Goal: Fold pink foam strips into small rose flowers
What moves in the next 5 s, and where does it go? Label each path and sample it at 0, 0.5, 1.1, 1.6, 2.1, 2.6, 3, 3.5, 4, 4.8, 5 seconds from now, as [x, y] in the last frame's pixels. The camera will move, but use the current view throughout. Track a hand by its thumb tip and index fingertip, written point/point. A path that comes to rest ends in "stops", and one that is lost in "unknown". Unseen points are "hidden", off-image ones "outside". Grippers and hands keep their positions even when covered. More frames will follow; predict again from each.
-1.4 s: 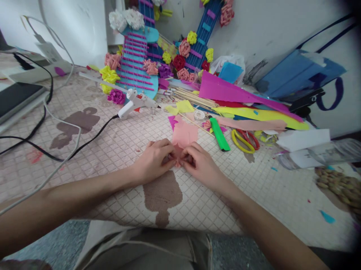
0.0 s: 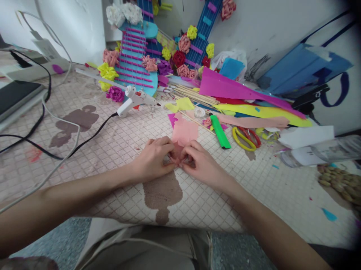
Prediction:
left hand: [176, 163]/[174, 160] [175, 162]/[176, 157] [174, 159]/[173, 161] [175, 159]/[174, 159] [175, 158]/[174, 158] [173, 158]/[175, 158] [177, 159]/[176, 160] [176, 162]/[173, 161] [176, 169]/[174, 160] [168, 155]/[172, 157] [168, 153]/[172, 152]
right hand: [184, 163]/[181, 163] [184, 160]/[181, 159] [185, 159]/[183, 162] [183, 160]/[183, 162] [185, 159]/[183, 161] [184, 159]/[183, 160] [184, 160]/[182, 161] [184, 163]/[182, 162] [182, 161]/[181, 160] [186, 158]/[183, 156] [190, 156]/[185, 154]

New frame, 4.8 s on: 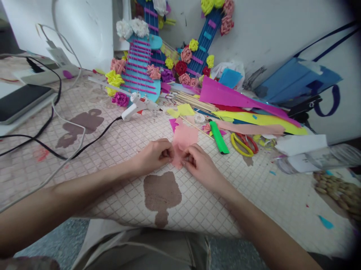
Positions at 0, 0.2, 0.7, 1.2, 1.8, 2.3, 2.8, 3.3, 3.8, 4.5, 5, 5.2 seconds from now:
small pink foam square: [178, 158] [178, 159] [178, 159] [179, 151] [175, 151] [177, 153] [178, 154] stops
left hand: [169, 158]/[172, 160] [169, 156]/[173, 156] [172, 147]/[172, 147] [178, 147]/[175, 142] [172, 145]/[171, 144] [168, 160]/[169, 158] [168, 157]/[169, 160] [168, 158]/[167, 159] stops
right hand: [186, 161]/[183, 160] [189, 160]/[185, 158] [186, 151]/[187, 152] [187, 148]/[192, 147] [188, 156]/[183, 153] [186, 161]/[185, 162] stops

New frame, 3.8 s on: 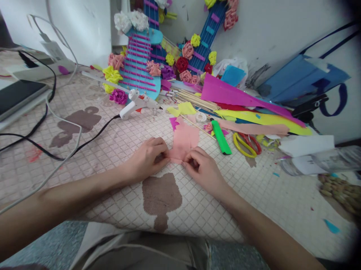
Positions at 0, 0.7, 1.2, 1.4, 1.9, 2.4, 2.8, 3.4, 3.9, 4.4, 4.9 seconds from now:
small pink foam square: [178, 156] [178, 156] [178, 156] [177, 156] [177, 156] [177, 156] [178, 156] [179, 156] [178, 156] [179, 157] [178, 147]
left hand: [168, 159]/[167, 160] [168, 158]/[167, 160] [167, 158]/[166, 160] [167, 157]/[166, 159] [168, 157]/[166, 160] [168, 157]/[166, 160] [170, 156]/[171, 159] [172, 158]/[172, 154] [167, 156]/[169, 150] [168, 153]/[170, 152] [175, 148]/[171, 149]
right hand: [187, 163]/[187, 166] [186, 163]/[187, 166] [186, 163]/[186, 165] [186, 163]/[186, 165] [185, 163]/[186, 165] [186, 163]/[186, 166] [184, 161]/[182, 163] [188, 163]/[185, 160] [188, 162]/[186, 160] [188, 158]/[189, 159] [187, 152]/[188, 150]

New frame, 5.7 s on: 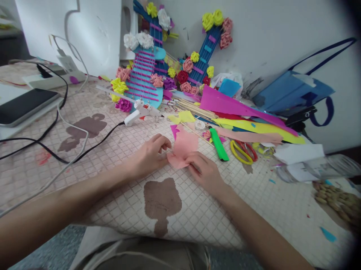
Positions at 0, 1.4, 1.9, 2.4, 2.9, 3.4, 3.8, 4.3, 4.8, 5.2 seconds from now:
left hand: [168, 157]/[170, 150] [171, 164]/[171, 167] [171, 163]/[170, 166] [172, 162]/[169, 166] [171, 163]/[169, 166] [170, 162]/[168, 166] [169, 163]/[168, 166] [170, 162]/[173, 165] [171, 164]/[171, 162] [170, 162]/[175, 163]
right hand: [191, 165]/[185, 166] [188, 171]/[186, 172] stops

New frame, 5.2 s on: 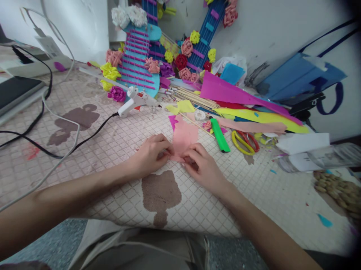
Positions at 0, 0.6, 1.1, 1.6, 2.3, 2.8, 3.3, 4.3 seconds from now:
small pink foam square: [177, 157] [177, 158] [178, 156] [178, 153] [179, 151] [181, 151] [180, 149] [182, 147]
left hand: [168, 155]/[174, 156] [172, 156]/[173, 156] [171, 154]/[172, 156] [170, 150]/[170, 152] [172, 153]/[173, 146] [180, 151]/[176, 153] [177, 149]/[174, 150] [177, 146]/[178, 138]
right hand: [186, 163]/[181, 160] [184, 165]/[180, 162] [186, 161]/[181, 162] [187, 154]/[188, 158] [188, 154]/[188, 157] [182, 158]/[185, 148] [188, 150]/[184, 151] [189, 150]/[189, 154]

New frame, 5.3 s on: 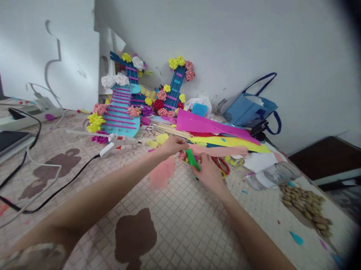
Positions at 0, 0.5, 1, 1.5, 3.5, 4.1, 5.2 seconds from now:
small pink foam square: [160, 176] [160, 176] [160, 176] [156, 172] [157, 175] [157, 172] [152, 179]
green lighter: [192, 160] [205, 152] [194, 159] [187, 162] stops
left hand: [187, 148]/[186, 150] [183, 151]/[181, 150] [181, 152]/[179, 153] [150, 167]/[154, 168] [151, 169]/[155, 170] [154, 190]/[156, 184] [146, 189]/[149, 191]
right hand: [194, 165]/[198, 160] [203, 160]/[207, 157] [193, 165]/[196, 162] [167, 166]/[166, 169] [187, 166]/[179, 175] [168, 185]/[164, 188] [162, 189]/[159, 191]

